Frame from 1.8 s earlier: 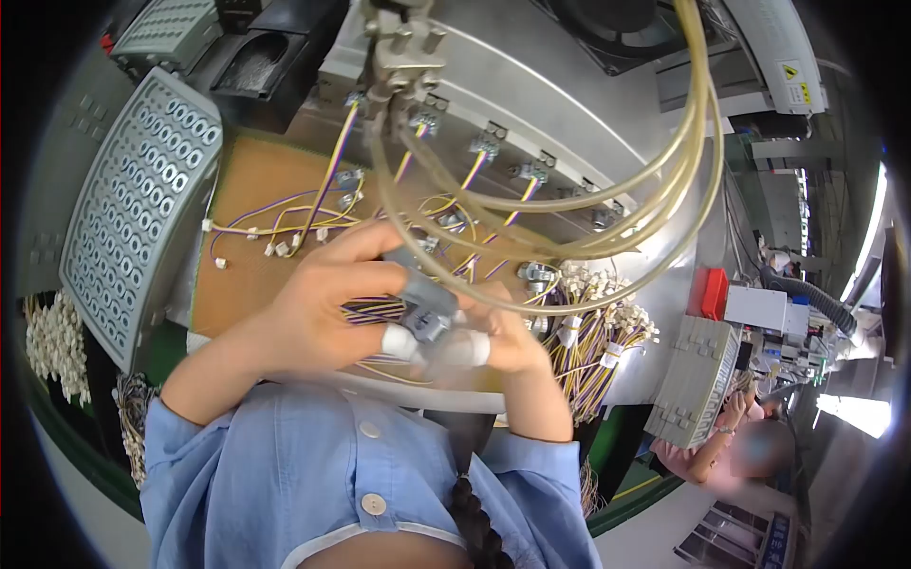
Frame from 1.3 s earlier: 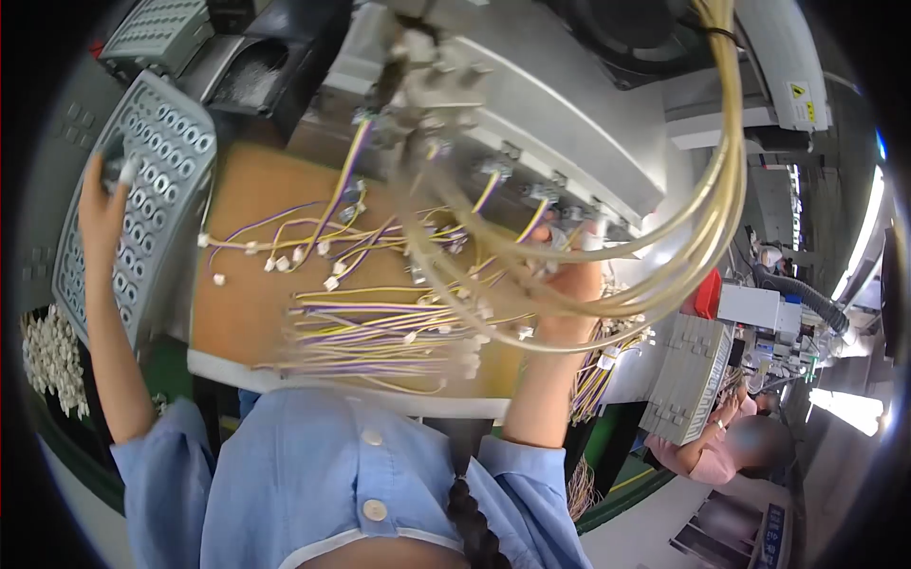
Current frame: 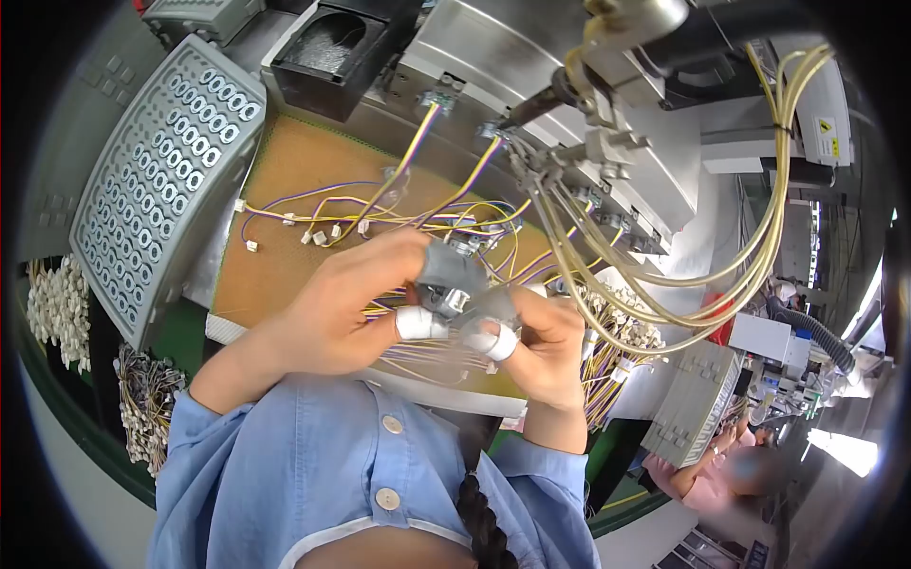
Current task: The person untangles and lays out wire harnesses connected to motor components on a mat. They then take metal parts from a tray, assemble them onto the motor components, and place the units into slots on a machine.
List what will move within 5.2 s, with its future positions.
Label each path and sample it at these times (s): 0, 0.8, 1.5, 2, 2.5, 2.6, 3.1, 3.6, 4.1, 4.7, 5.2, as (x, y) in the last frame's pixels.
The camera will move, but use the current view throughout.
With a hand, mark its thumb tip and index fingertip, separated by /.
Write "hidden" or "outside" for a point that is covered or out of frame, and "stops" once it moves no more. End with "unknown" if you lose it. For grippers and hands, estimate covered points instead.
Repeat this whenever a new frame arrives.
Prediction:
small metal motor: (451, 300) (493, 344) (638, 258) hidden hidden hidden hidden hidden hidden hidden hidden
small metal motor: hidden hidden hidden hidden hidden hidden (146, 140) (289, 202) (313, 210) (330, 213) (388, 164)
yellow and purple wire harness: (391, 303) (449, 339) (582, 313) hidden hidden hidden hidden hidden hidden hidden hidden
yellow and purple wire harness: hidden hidden (404, 292) (404, 292) (398, 275) (399, 265) (421, 240) (412, 228) (341, 236) (289, 247) (331, 246)
left hand: (427, 319)/(451, 283) (453, 339)/(487, 321) (343, 281)/(330, 219) (231, 254)/(205, 196) (123, 146)/(122, 127) (122, 151)/(123, 135) (138, 152)/(138, 122) (290, 220)/(292, 168) (289, 211)/(298, 170) (292, 214)/(305, 177) (340, 202)/(347, 160)
right hand: (463, 329)/(474, 318) (499, 352)/(488, 330) (651, 267)/(628, 250) (358, 300)/(345, 269) (350, 268)/(327, 225) (348, 261)/(320, 210) (352, 219)/(334, 182) (318, 216)/(333, 217) (317, 209)/(336, 202) (334, 220)/(356, 220) (362, 202)/(368, 184)

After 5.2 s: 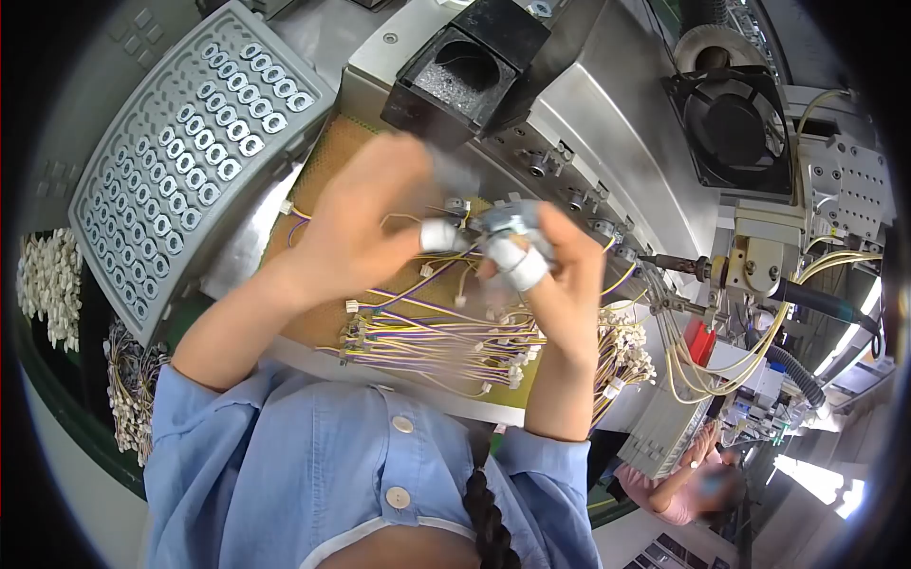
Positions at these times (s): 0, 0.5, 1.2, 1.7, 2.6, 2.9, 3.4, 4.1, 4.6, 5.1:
small metal motor: (501, 220) (518, 223) (536, 161) stops
small metal motor: hidden hidden hidden hidden hidden (381, 229) (476, 305) (529, 256) (580, 199) (579, 198)
yellow and purple wire harness: (420, 282) (457, 263) (519, 219) stops
yellow and purple wire harness: (434, 309) (416, 303) (466, 294) (575, 297) (520, 313) (536, 297) (426, 309) (495, 272) (520, 258) (547, 245)
yellow and purple wire harness: hidden hidden hidden hidden hidden hidden hidden (439, 317) (499, 310) (499, 284)
left hand: (445, 246)/(461, 208) (336, 279)/(348, 266) (406, 281)/(417, 258) (220, 81)/(229, 43) (183, 50)/(179, 34) (368, 222)/(379, 172) (440, 303)/(475, 275) (373, 309)/(390, 297) (448, 295)/(469, 280) (383, 193)/(387, 164)
right hand: (486, 261)/(482, 238) (532, 233)/(498, 217) (531, 267)/(548, 219) (532, 281)/(542, 278) (490, 305)/(492, 279) (489, 290)/(488, 276) (483, 319)/(492, 316) (530, 272)/(511, 258) (595, 209)/(551, 193) (508, 286)/(510, 265)

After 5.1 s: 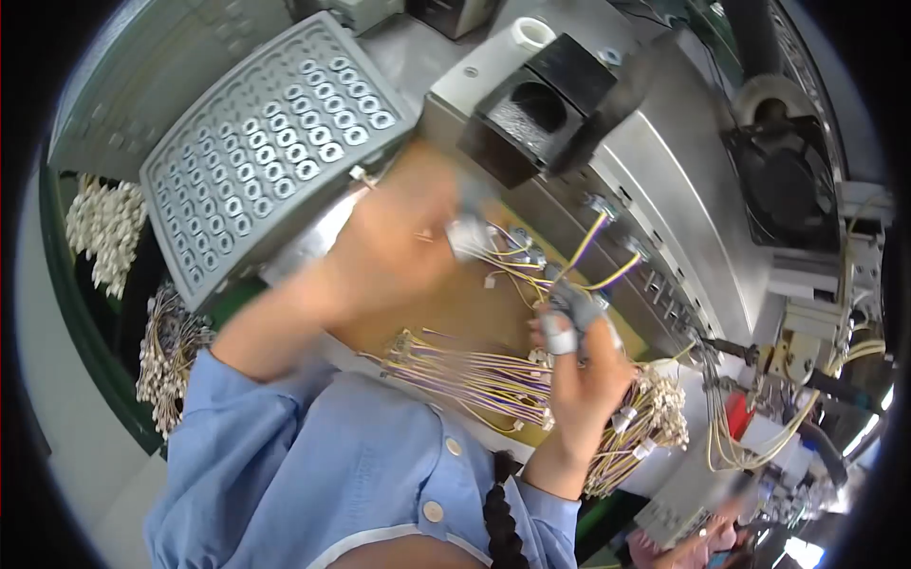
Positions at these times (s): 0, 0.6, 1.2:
small metal motor: hidden (419, 196) (526, 370)
yellow and purple wire harness: (548, 320) (563, 368) (477, 349)
left hand: (451, 216)/(458, 189) (413, 211)/(430, 152) (497, 360)/(530, 339)
right hand: (557, 323)/(562, 303) (541, 338)/(547, 333) (533, 383)/(546, 381)

